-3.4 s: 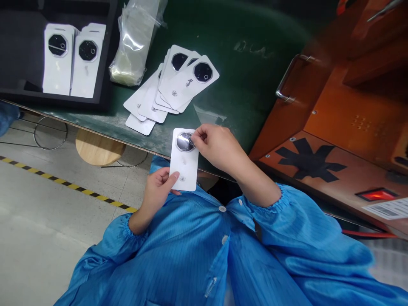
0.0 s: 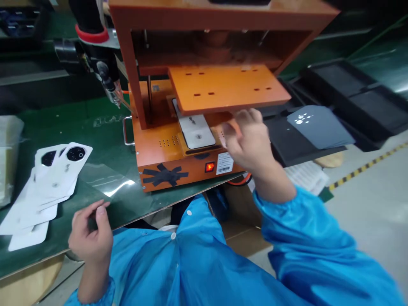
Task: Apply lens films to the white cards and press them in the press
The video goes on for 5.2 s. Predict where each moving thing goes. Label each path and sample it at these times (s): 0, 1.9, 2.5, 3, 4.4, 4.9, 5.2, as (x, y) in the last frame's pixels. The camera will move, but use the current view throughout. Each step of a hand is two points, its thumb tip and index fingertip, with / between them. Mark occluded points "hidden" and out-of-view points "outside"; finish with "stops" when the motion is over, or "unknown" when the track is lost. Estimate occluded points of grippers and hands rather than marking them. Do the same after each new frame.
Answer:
white phone back card with black lens: (66, 171) (66, 171) (66, 171) (66, 171) (29, 205) (4, 220) outside
clear plastic film sheet: (108, 180) (108, 180) (108, 217) (88, 234) (92, 240) (100, 240) (98, 225)
left hand: (140, 203)/(138, 195) (155, 190)/(136, 175) (151, 198)/(146, 191) (143, 197)/(146, 200) (117, 177)/(88, 171) (84, 176)/(81, 175) (111, 237)/(112, 231)
right hand: (256, 124)/(248, 115) (227, 221)/(217, 226) (165, 231)/(161, 220) (140, 200)/(141, 202) (134, 185)/(147, 176) (124, 186)/(140, 180) (123, 193)/(134, 192)

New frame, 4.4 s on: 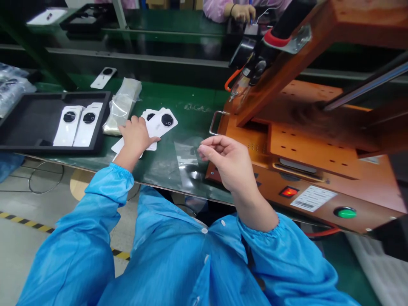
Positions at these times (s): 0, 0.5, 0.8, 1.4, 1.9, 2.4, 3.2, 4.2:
white phone back card with black lens: (159, 125) (155, 125) (161, 175) (164, 180) (162, 178) (162, 178) (165, 177) (169, 173)
clear plastic film sheet: (189, 164) (188, 168) (188, 158) (186, 154) stops
left hand: (191, 136)/(177, 123) (179, 124)/(177, 123) (180, 172)/(180, 169) (195, 180)/(193, 178) (188, 169)/(187, 174) (190, 175)/(194, 170) (204, 202)/(198, 182) (205, 202)/(198, 183)
right hand: (229, 144)/(233, 144) (224, 141)/(227, 144) (215, 147)/(217, 151) (196, 174)/(194, 176) (190, 170)/(199, 172) (201, 164)/(204, 169) (205, 160)/(205, 165) (205, 160)/(205, 163)

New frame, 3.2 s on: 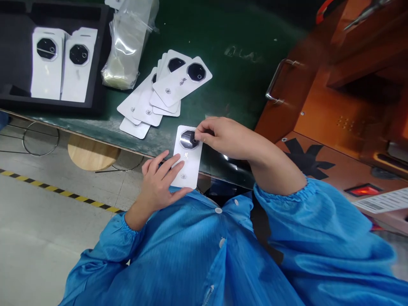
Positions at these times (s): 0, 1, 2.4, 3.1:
white phone back card with black lens: (186, 157) (187, 154) (184, 152) (328, 232)
left hand: (224, 184)/(218, 161) (226, 185)/(218, 162) (203, 159)/(204, 155) (358, 138)/(337, 135)
right hand: (229, 133)/(229, 140) (227, 132)/(229, 138) (211, 175)/(216, 153) outside/(396, 276)

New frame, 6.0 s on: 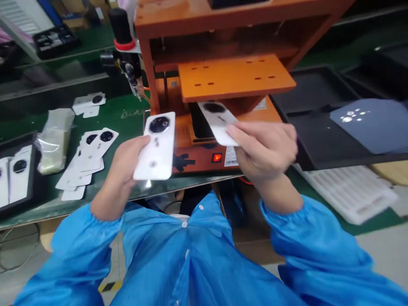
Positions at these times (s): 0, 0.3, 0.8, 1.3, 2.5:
white phone back card with black lens: hidden (149, 187) (151, 198) (150, 199) (146, 195)
white phone back card with black lens: (221, 122) (204, 116) (207, 121) (202, 120) (201, 117)
right hand: (272, 135)/(256, 128) (244, 133)/(233, 123) (224, 121)/(225, 105) (225, 116)/(225, 99) (293, 145)/(301, 134)

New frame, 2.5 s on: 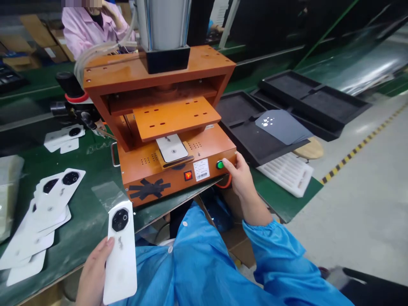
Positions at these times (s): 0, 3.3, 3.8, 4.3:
left hand: (153, 233)/(150, 233) outside unknown

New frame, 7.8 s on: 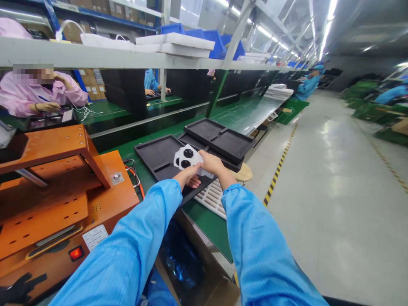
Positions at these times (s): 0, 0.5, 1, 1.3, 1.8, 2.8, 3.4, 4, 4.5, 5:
left hand: (232, 157)/(229, 162) (218, 143)/(217, 148) (213, 142)/(210, 144) (218, 149)/(212, 144) (215, 150)/(214, 147) (217, 146)/(215, 147) (225, 148)/(223, 149) (219, 148)/(221, 146) (221, 136)/(227, 144) (215, 138)/(218, 142)
right hand: (233, 161)/(230, 152) (226, 166)/(228, 152) (226, 166)/(229, 152) (229, 166)/(231, 154) (230, 165)/(225, 164) (228, 164)/(231, 156) (230, 164)/(237, 158) (229, 168)/(235, 159) (229, 164)/(234, 160) (229, 162)/(236, 157)

